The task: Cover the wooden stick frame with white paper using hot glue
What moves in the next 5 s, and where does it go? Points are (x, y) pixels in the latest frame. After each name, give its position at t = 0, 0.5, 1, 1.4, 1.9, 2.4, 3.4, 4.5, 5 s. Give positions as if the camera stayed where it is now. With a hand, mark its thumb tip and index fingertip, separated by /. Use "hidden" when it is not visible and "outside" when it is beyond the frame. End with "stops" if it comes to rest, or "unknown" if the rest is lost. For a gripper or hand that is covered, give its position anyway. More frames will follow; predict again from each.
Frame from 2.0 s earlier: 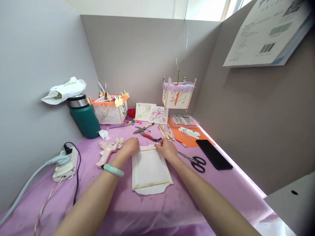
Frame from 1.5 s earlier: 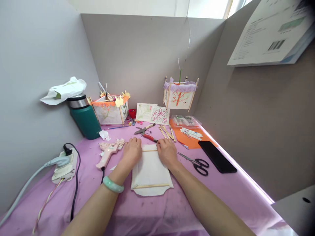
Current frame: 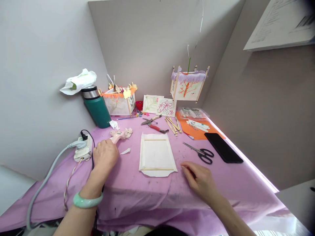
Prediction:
pink hot glue gun: (115, 138) (151, 146) (188, 175) (166, 172) (160, 173) (157, 174) (160, 174) (179, 177) (188, 178)
white paper with wooden stick frame: (157, 155) (157, 155) (157, 155) (151, 150) (148, 150) (147, 151) (150, 152) (154, 153) (155, 153)
left hand: (113, 144)/(110, 144) (144, 173)/(140, 161) (139, 174)/(143, 165) (140, 174)/(143, 171) (139, 174)/(143, 172) stops
right hand: (185, 168)/(180, 166) (160, 177)/(157, 166) (175, 189)/(169, 180) (161, 180)/(154, 178) (154, 180)/(154, 203) (150, 181)/(154, 209) (153, 180)/(157, 207) (174, 182)/(174, 198) (182, 182)/(183, 198)

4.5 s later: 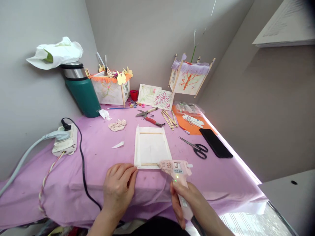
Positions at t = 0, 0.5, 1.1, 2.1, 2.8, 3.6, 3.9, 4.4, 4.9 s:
pink hot glue gun: (178, 173) (188, 175) (197, 175) (164, 140) (115, 130) stops
left hand: (135, 171)/(138, 169) (135, 171)/(137, 169) (135, 171)/(137, 169) (164, 167)/(165, 166) (131, 143)/(126, 141) (160, 174)/(160, 163) (160, 171)/(160, 164) stops
right hand: (174, 179)/(173, 195) (183, 179)/(182, 196) (192, 180)/(195, 206) (163, 149)/(148, 147) (182, 169)/(179, 168) (175, 167)/(175, 167) (175, 166)/(175, 167) (174, 166)/(174, 167) (175, 164)/(172, 165)

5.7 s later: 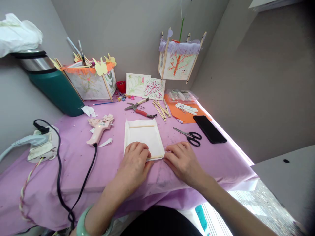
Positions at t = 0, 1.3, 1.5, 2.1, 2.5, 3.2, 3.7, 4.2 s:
left hand: (151, 159)/(150, 159) (151, 159)/(150, 159) (150, 157)/(151, 159) (149, 155)/(151, 158) (150, 154)/(150, 156) (133, 145)/(131, 145) (123, 165)/(123, 161) (121, 158)/(123, 162)
right hand: (167, 157)/(166, 157) (168, 155)/(165, 158) (167, 154)/(164, 157) (163, 153)/(159, 139) (164, 150)/(158, 143) (161, 161)/(151, 149) (156, 159)/(147, 149) (150, 154)/(144, 147)

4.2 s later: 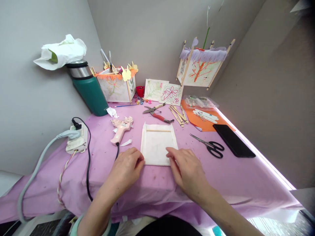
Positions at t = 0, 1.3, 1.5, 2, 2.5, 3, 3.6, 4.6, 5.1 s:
left hand: (141, 159)/(142, 163) (137, 161)/(139, 164) (137, 160)/(140, 164) (137, 160)/(139, 158) (133, 154)/(136, 150) (141, 163)/(145, 163) (142, 158)/(142, 159) (171, 174)/(172, 162) (170, 175)/(171, 163)
right hand: (171, 159)/(165, 151) (159, 171)/(145, 158) (158, 171)/(145, 159) (159, 171)/(145, 158) (159, 173)/(145, 157) (158, 172)/(145, 155) (186, 165)/(183, 165) (187, 167)/(177, 164) (192, 164)/(187, 153)

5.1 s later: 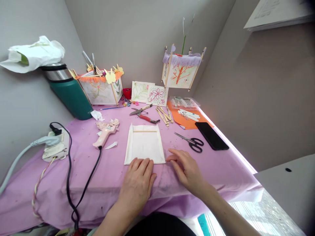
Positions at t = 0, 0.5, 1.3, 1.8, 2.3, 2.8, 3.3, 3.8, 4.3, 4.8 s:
left hand: (154, 173)/(155, 161) (153, 173)/(155, 162) (118, 171)/(126, 160) (127, 161)/(129, 163) (121, 145)/(123, 147) (122, 162)/(124, 156) (125, 162)/(128, 158) (124, 165)/(133, 160) (121, 154)/(121, 150) (135, 164)/(141, 158)
right hand: (173, 160)/(168, 151) (164, 157)/(157, 148) (156, 159)/(157, 164) (152, 151)/(154, 155) (165, 153)/(161, 151) (138, 168)/(127, 153) (143, 159)/(134, 144) (172, 171)/(161, 158) (173, 162)/(166, 147) (158, 167)/(147, 152)

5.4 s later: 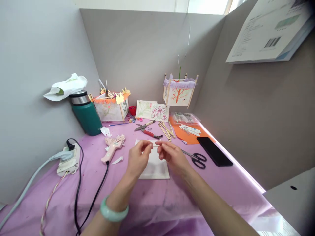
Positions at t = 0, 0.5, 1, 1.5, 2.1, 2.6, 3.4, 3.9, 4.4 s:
left hand: (151, 146)/(152, 147) (155, 141)/(154, 140) (151, 139)/(152, 140) (138, 137)/(139, 138) (152, 141)/(151, 142) (152, 140)/(154, 140) (148, 142)/(149, 144) (147, 142)/(149, 148) (152, 141)/(153, 140)
right hand: (162, 145)/(156, 143) (160, 140)/(153, 141) (159, 141)/(152, 139) (166, 136)/(163, 131) (166, 136)/(161, 136) (159, 141)/(152, 140) (160, 139)/(151, 141) (166, 135)/(157, 139) (166, 135)/(156, 140)

